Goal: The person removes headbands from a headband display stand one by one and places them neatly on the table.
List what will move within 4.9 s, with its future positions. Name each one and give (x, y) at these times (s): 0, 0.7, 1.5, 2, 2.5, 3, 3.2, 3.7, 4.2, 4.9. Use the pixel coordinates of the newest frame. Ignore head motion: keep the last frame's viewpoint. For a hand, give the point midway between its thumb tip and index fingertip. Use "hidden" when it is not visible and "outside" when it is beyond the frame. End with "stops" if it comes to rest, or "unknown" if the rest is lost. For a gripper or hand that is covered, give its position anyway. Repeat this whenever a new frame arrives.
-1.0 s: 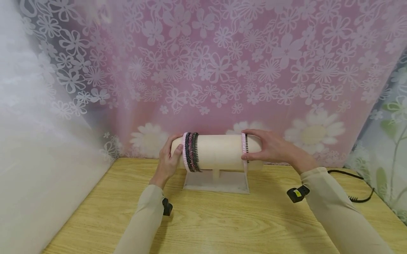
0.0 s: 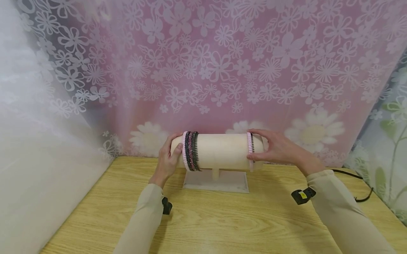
pink toothed headband: (250, 148) (253, 148) (257, 147) (256, 146) (258, 146) (260, 147) (261, 147) (266, 147) (279, 150) (290, 163)
right hand: (252, 144) (254, 144) (257, 144) (258, 144) (263, 149) (266, 154) (267, 156) (272, 156) (286, 159) (297, 171)

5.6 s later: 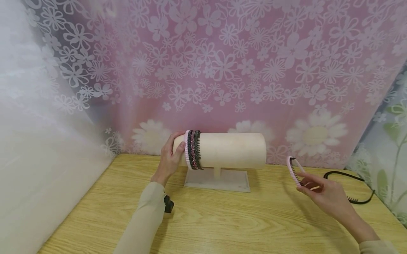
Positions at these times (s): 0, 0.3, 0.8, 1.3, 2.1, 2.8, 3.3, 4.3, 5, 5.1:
pink toothed headband: (294, 173) (293, 175) (296, 176) (298, 180) (299, 181) (300, 181) (308, 178) stops
right hand: (300, 181) (300, 184) (297, 188) (296, 191) (297, 192) (298, 193) (301, 176) (267, 148) (232, 143) (228, 142)

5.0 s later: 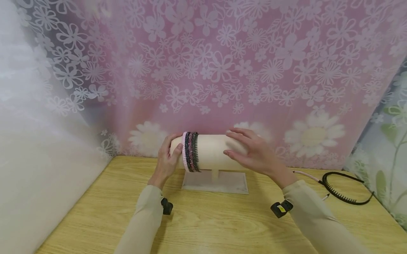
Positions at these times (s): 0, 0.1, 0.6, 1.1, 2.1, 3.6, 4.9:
dark green toothed headband: (195, 152) (195, 152) (195, 152) (195, 152) (185, 149) (192, 150) (196, 150)
cream headband display stand: (215, 155) (214, 156) (213, 159) (210, 161) (206, 162) stops
left hand: (186, 140) (186, 139) (184, 139) (180, 137) (176, 137) stops
right hand: (230, 144) (225, 144) (208, 141) (196, 141) (187, 141) (192, 143) (195, 144)

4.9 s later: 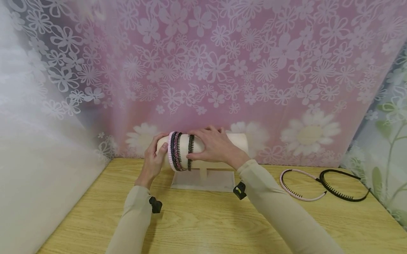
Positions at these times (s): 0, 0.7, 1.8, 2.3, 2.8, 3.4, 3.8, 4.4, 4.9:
dark green toothed headband: (191, 150) (193, 150) (200, 151) (202, 151) (205, 150) (208, 151) (210, 150) (212, 151) (216, 150)
right hand: (191, 144) (195, 145) (201, 143) (204, 143) (206, 143) (209, 143) (210, 143) (213, 143) (216, 143)

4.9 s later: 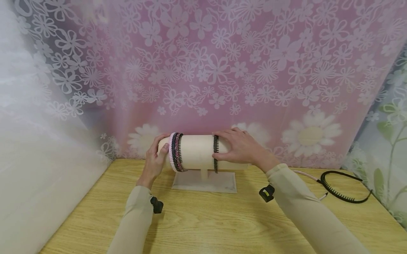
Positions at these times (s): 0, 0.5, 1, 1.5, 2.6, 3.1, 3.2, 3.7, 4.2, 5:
dark green toothed headband: (216, 151) (220, 151) (222, 151) (223, 151) (229, 151) (233, 151) (233, 151) (236, 150) (240, 150) (244, 149)
right hand: (216, 144) (220, 144) (222, 144) (223, 144) (231, 144) (234, 144) (234, 144) (237, 144) (239, 144) (243, 143)

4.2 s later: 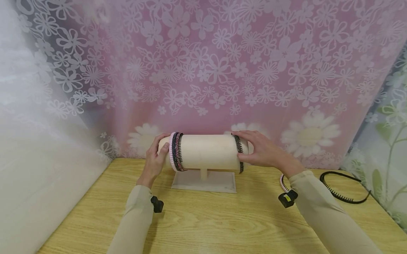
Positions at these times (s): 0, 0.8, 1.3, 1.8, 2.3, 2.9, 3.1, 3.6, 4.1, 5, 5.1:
dark green toothed headband: (240, 150) (244, 149) (243, 149) (245, 149) (245, 149) (246, 148) (246, 149) (247, 148) (253, 147) (260, 152) (261, 153)
right hand: (239, 144) (243, 143) (248, 150) (249, 154) (251, 156) (252, 158) (252, 159) (253, 158) (258, 156) (268, 161) (269, 163)

